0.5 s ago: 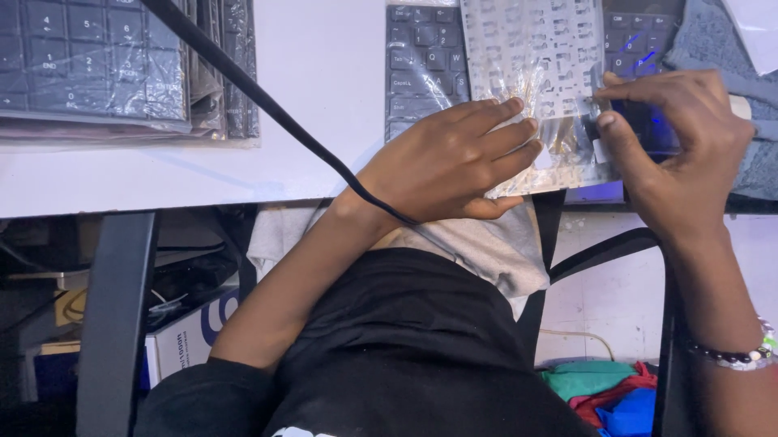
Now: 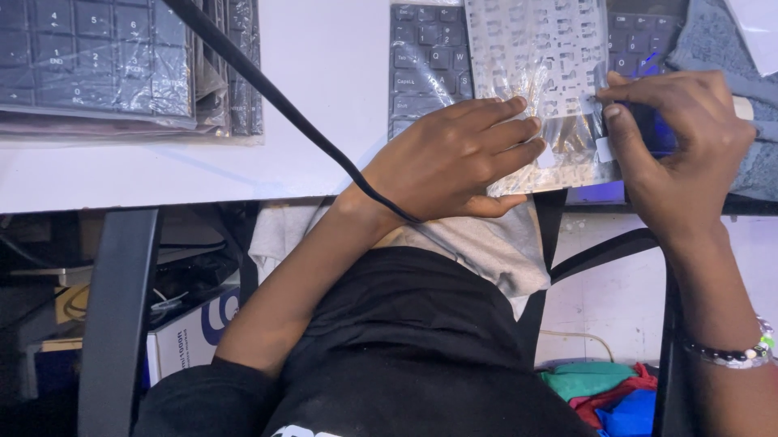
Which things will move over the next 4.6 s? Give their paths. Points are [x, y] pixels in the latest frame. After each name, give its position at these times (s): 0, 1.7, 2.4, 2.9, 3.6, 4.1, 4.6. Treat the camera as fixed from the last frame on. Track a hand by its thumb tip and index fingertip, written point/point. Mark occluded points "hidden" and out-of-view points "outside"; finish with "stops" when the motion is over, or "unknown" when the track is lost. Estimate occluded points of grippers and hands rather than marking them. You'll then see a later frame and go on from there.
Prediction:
white sticker sheet: [757, 30] hidden [690, 51] [679, 57] [688, 81] [693, 81] [702, 69]

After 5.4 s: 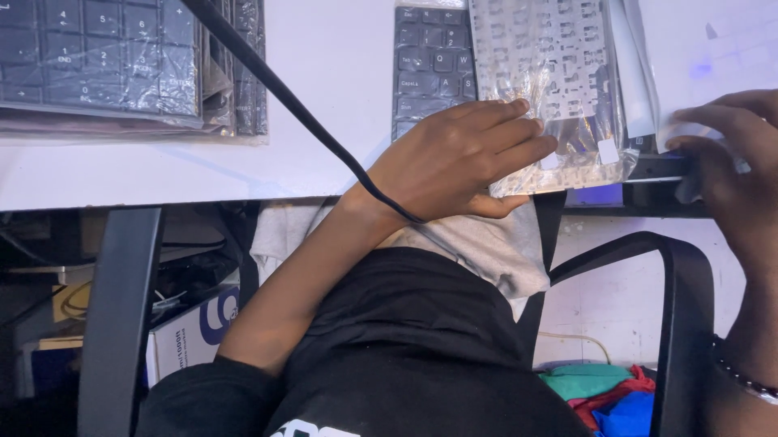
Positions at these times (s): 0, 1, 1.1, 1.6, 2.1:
white sticker sheet: [717, 58] [701, 37] stops
small white label sticker: hidden [620, 105] [615, 94] [577, 113] [568, 115]
left hand: [524, 201]/[546, 146] [537, 160]/[541, 138] [531, 154]/[550, 129] [536, 159]/[561, 117] [532, 163]/[560, 113]
right hand: [692, 131]/[682, 119] [652, 93]/[635, 88] [637, 78]/[631, 72] [604, 94]/[596, 75] [587, 103]/[594, 80]

